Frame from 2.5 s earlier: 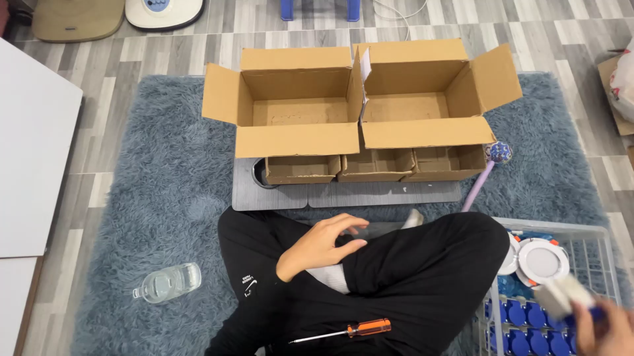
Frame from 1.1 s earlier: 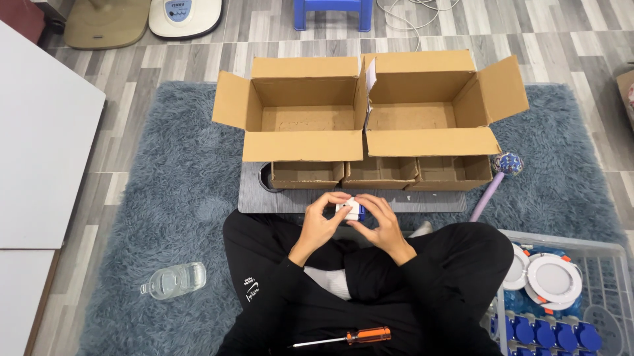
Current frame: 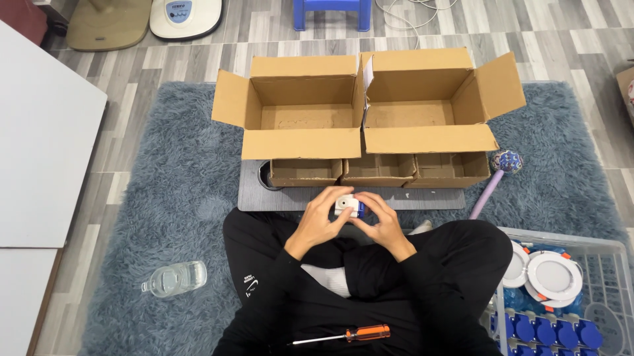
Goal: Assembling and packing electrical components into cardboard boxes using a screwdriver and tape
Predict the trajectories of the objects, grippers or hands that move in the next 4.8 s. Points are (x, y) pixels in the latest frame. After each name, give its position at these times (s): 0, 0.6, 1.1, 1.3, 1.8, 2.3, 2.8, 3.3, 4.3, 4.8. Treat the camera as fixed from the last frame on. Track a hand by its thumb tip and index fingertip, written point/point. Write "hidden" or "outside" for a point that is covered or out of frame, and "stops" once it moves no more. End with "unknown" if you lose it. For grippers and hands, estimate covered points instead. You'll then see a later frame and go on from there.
orange-handled screwdriver: (349, 335) (349, 335) (349, 335) (349, 335) (349, 335) (350, 342) (391, 272) (437, 237) (425, 225) (417, 223)
small round white cap: (343, 202) (343, 202) (348, 198) (365, 173) (382, 172) (399, 170) stops
left hand: (352, 210)/(353, 192) (354, 211)/(347, 196) (354, 203)/(352, 192) (366, 179)/(368, 163) (352, 296)/(350, 291) (351, 346)/(350, 337) (373, 271)/(375, 257) (364, 216)/(365, 194) (360, 214)/(362, 192) (356, 216)/(357, 194)
right hand: (350, 217)/(355, 197) (350, 217)/(355, 197) (348, 218)/(356, 198) (347, 218)/(355, 197) (351, 224)/(362, 193) (385, 281)/(385, 262) (405, 275)/(400, 268) (468, 246)/(466, 237) (453, 227)/(450, 222) (438, 222)/(435, 219)

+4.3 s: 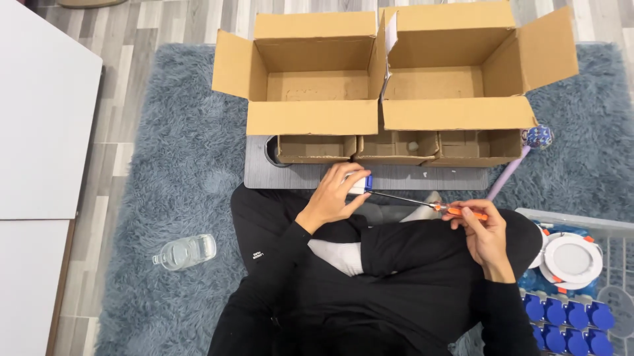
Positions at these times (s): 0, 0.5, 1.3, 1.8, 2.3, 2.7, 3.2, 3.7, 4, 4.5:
left hand: (368, 194)/(370, 171) (363, 196)/(365, 173) (362, 197)/(364, 172) (357, 197)/(362, 169) (355, 196)/(361, 169) (357, 195)/(361, 169) stops
right hand: (467, 209)/(465, 203) (451, 202)/(448, 199) (444, 209)/(441, 200) (448, 203)/(442, 199) (448, 200)/(442, 193) (451, 197)/(439, 200) (443, 207)/(444, 194) (450, 201)/(445, 193) (449, 209)/(448, 200) (449, 203)/(440, 199)

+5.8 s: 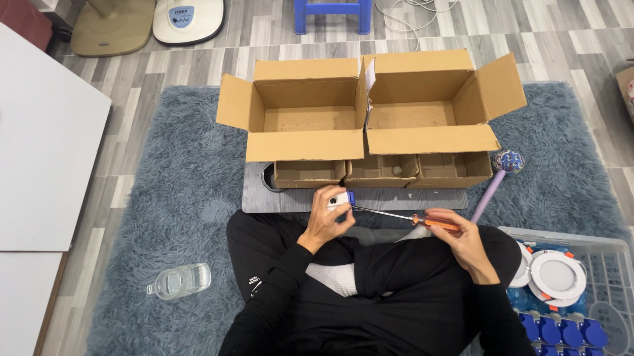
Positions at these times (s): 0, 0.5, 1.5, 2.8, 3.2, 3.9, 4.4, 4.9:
right hand: (429, 227)/(429, 213) (434, 224)/(429, 217) (434, 228)/(431, 220) (438, 223)/(437, 214) (442, 212)/(435, 213) (440, 216)/(433, 218) (435, 230)/(437, 219) (435, 222)/(434, 212)

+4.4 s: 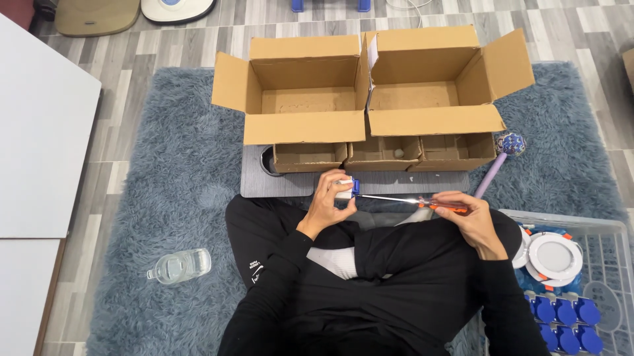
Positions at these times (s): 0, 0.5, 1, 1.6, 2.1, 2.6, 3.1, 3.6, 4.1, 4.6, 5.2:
left hand: (353, 196)/(353, 184) (352, 193)/(352, 180) (352, 197)/(351, 184) (353, 195)/(353, 183) (354, 194)/(352, 183) (354, 193)/(354, 193) (353, 192)/(356, 192) (356, 192)/(357, 191) (358, 188)/(362, 186) (310, 146)/(309, 146) (353, 194)/(348, 167)
right hand: (435, 210)/(438, 199) (435, 202)/(435, 192) (437, 202)/(433, 196) (436, 207)/(439, 192) (436, 205)/(437, 191) (439, 207)/(436, 200) (437, 205)/(433, 200) (437, 211)/(437, 200) (442, 210)/(441, 199) (452, 205)/(449, 194) (455, 200)/(447, 190)

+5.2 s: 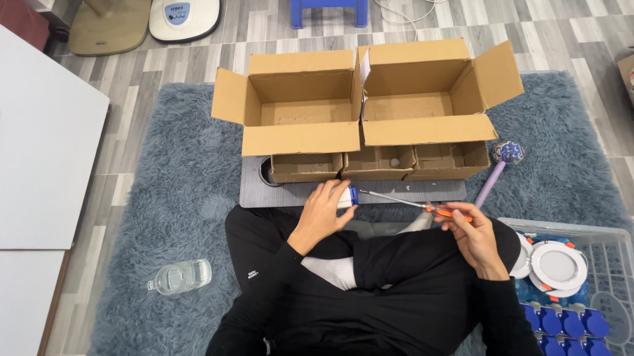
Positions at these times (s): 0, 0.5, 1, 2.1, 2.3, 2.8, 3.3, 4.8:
orange-handled screwdriver: (428, 207) (422, 215) (418, 215) (419, 216) (419, 218) (417, 219) (417, 220) (429, 222)
left hand: (353, 207)/(348, 181) (348, 212)/(355, 199) (354, 211)/(351, 204) (354, 210)/(352, 203) (354, 210)/(352, 204) (352, 214)/(351, 206) (350, 214)/(352, 205) (361, 212)/(363, 199)
right hand: (456, 212)/(448, 202) (451, 215)/(443, 209) (447, 215)/(440, 210) (448, 215)/(440, 211) (447, 212)/(436, 214) (441, 219)/(435, 214) (441, 211)/(431, 212) (444, 222)/(440, 219)

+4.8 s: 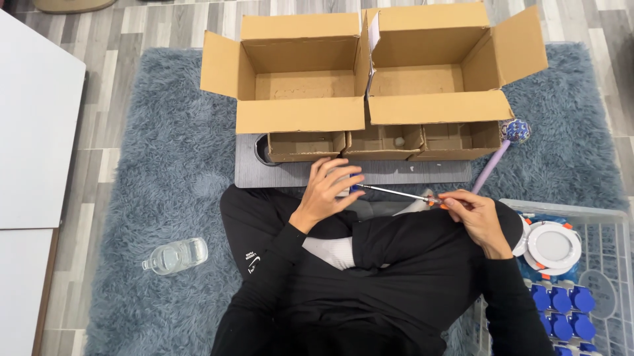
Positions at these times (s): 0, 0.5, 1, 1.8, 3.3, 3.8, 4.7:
left hand: (364, 190)/(366, 176) (330, 154)/(335, 152) (352, 184)/(354, 169) (356, 191)/(356, 176) (354, 191)/(357, 184) stops
right hand: (446, 201)/(442, 197) (452, 199)/(445, 195) (451, 205)/(449, 188) (461, 198)/(453, 192) (454, 201)/(447, 195) (452, 198)/(443, 194) (442, 198)/(432, 186)

